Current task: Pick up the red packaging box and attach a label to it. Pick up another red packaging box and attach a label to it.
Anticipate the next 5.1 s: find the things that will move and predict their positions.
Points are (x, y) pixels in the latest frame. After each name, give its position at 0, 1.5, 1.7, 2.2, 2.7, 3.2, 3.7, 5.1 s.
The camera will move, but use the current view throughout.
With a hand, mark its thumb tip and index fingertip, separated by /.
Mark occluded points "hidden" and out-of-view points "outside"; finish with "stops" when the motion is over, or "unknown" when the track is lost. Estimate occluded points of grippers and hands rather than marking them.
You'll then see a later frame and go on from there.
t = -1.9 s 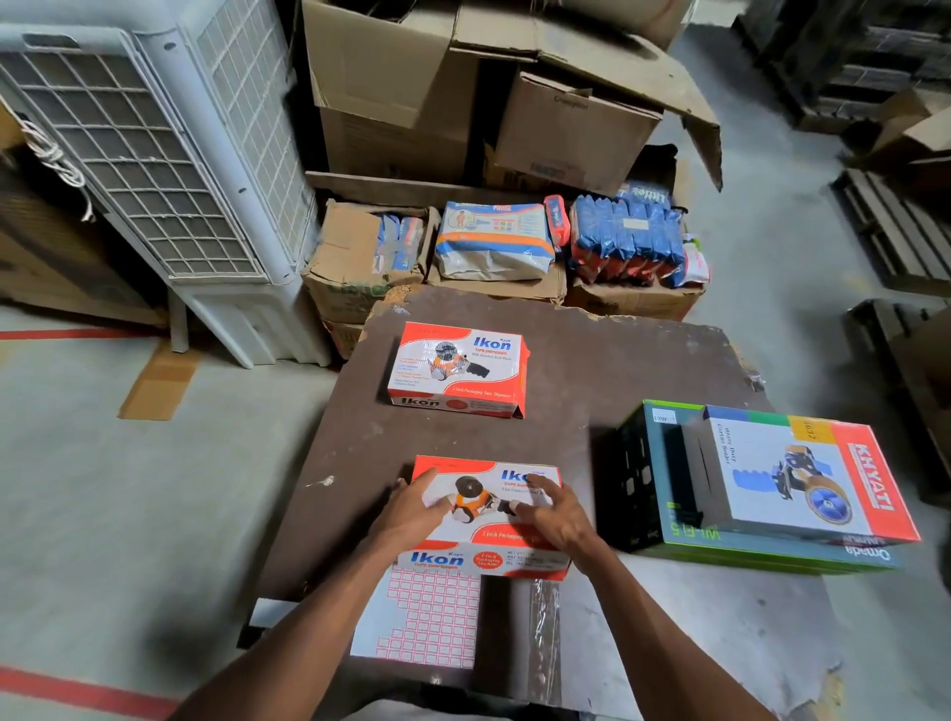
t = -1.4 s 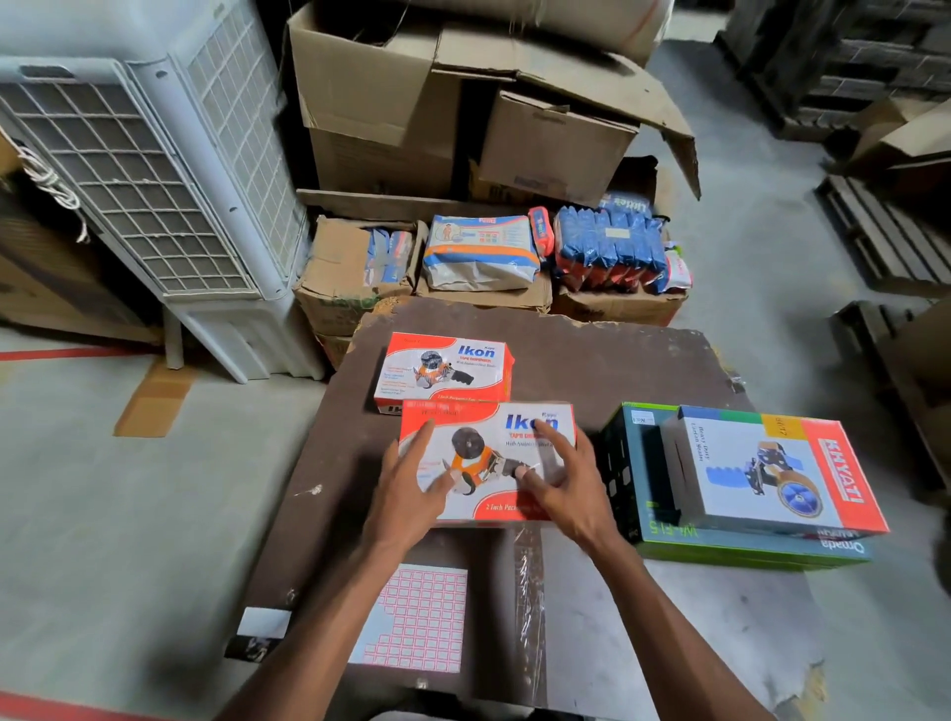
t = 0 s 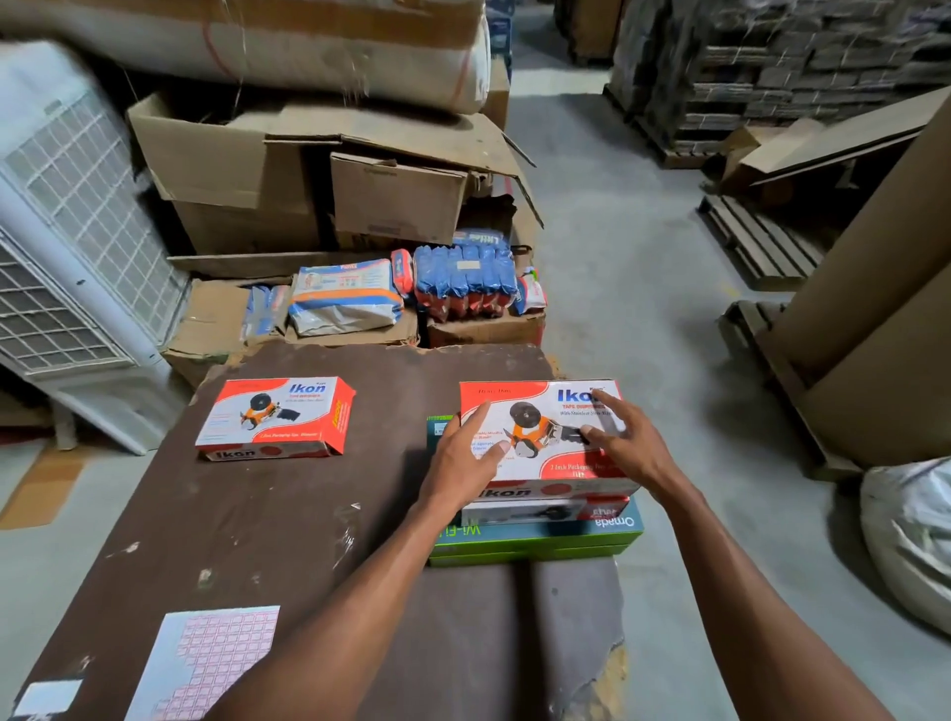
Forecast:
red and white Ikon box in glossy wrap: (545, 437) (578, 446) stops
smaller red and white Ikon box: (276, 416) (276, 416) (276, 416) (276, 416) (273, 416) (267, 429) (231, 432) (224, 467)
left hand: (502, 439)/(485, 398) (301, 522)/(286, 481) (246, 545)/(233, 510) (220, 510)/(214, 481) (265, 460)/(247, 432) (276, 460)/(245, 435) (236, 477)/(191, 420) (178, 446)/(195, 419)
right hand: (578, 425)/(590, 390) (341, 502)/(338, 468) (278, 530)/(280, 497) (265, 509)/(276, 482) (285, 408)/(297, 383) (287, 413)/(296, 394) (257, 410)/(262, 416) (248, 464)/(255, 415)

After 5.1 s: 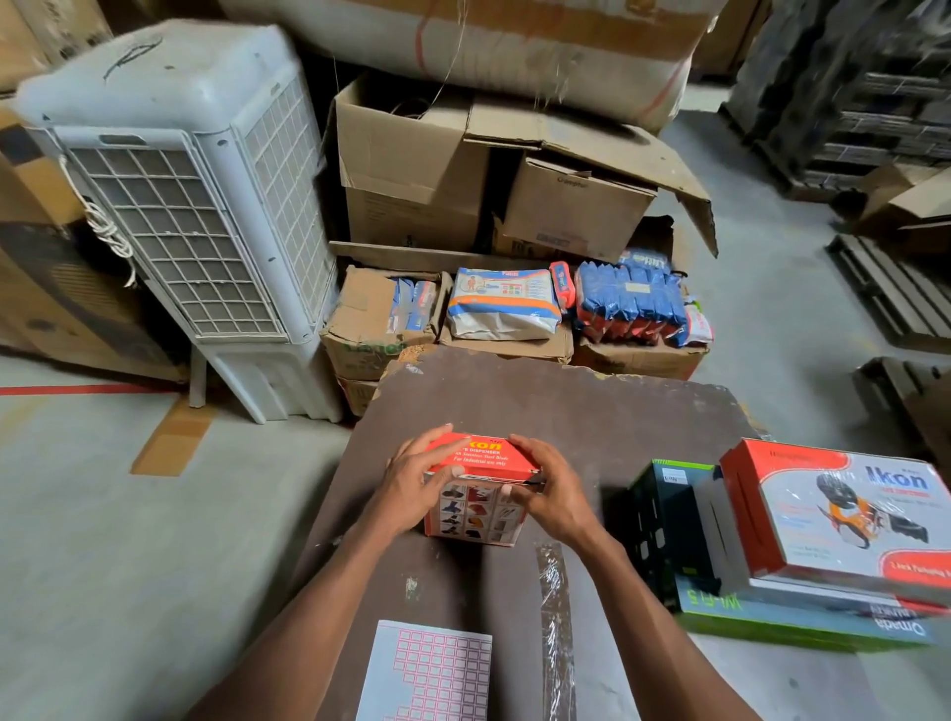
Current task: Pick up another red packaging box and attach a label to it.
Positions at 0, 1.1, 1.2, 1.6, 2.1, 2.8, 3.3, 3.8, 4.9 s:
right hand: (508, 489)/(513, 437) (498, 487)/(492, 449) (498, 487)/(492, 449) (500, 497)/(496, 447) (415, 663)/(400, 664) (411, 720)/(389, 691) (404, 696)/(386, 672) outside/(390, 692) (415, 695)/(397, 663)

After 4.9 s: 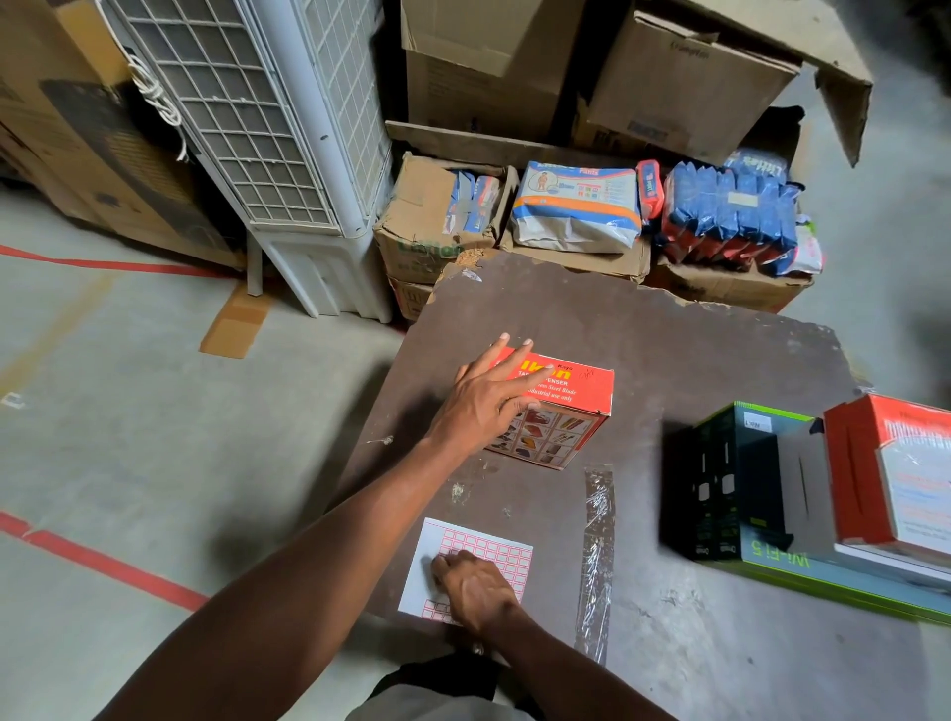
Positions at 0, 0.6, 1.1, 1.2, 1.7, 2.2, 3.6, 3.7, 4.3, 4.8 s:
small red and white sticker label: hidden hidden (440, 571) (444, 568) (459, 536) (550, 392) hidden hidden hidden hidden
right hand: (457, 587)/(441, 557) (455, 594)/(439, 589) (464, 565)/(445, 579) (471, 558)/(454, 573) (478, 536)/(465, 539) (550, 392)/(560, 397) (548, 401)/(549, 391) (544, 403)/(543, 389) (549, 407)/(544, 386) (551, 403)/(555, 385)

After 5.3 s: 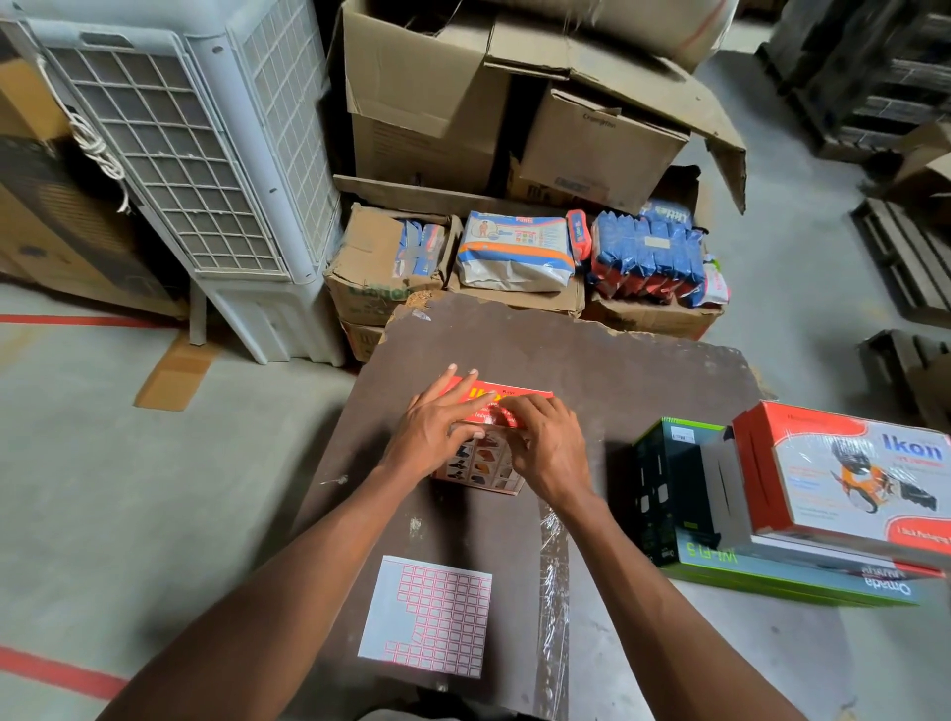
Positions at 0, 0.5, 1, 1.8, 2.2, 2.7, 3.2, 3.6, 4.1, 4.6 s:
smaller red and white Ikon box: (489, 434) (488, 434) (482, 430) (499, 450) (504, 450) (498, 464) (496, 489) (495, 489) (584, 413) (881, 406)
left hand: (476, 429)/(490, 389) (467, 431)/(443, 351) (457, 456)/(435, 400) (455, 449)/(469, 414) (468, 443)/(451, 391) (454, 435)/(440, 428) (473, 518)/(454, 450) (463, 534)/(457, 461) (544, 478)/(534, 398) (819, 476)/(814, 383)
right hand: (505, 431)/(504, 404) (477, 430)/(477, 376) (527, 432)/(508, 370) (538, 484)/(556, 442) (562, 417)/(560, 428) (556, 446)/(564, 458) (513, 492)/(534, 462) (514, 542)/(536, 468) (605, 479)/(641, 388) (923, 497)/outside

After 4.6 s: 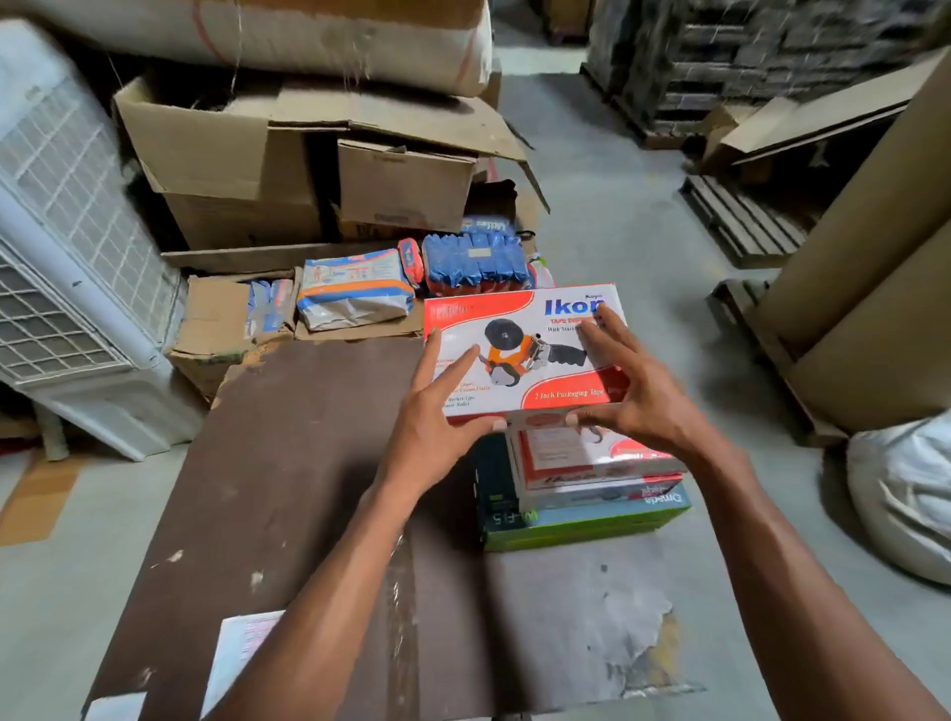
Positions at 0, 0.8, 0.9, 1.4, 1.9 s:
smaller red and white Ikon box: (528, 357) (629, 393) stops
left hand: (496, 425)/(476, 351) (591, 451)/(592, 390) (588, 451)/(591, 390) (594, 450)/(597, 389) (608, 454)/(601, 383)
right hand: (568, 420)/(581, 323) (675, 442)/(672, 363) (674, 441)/(670, 363) (677, 441)/(673, 364) (677, 444)/(677, 356)

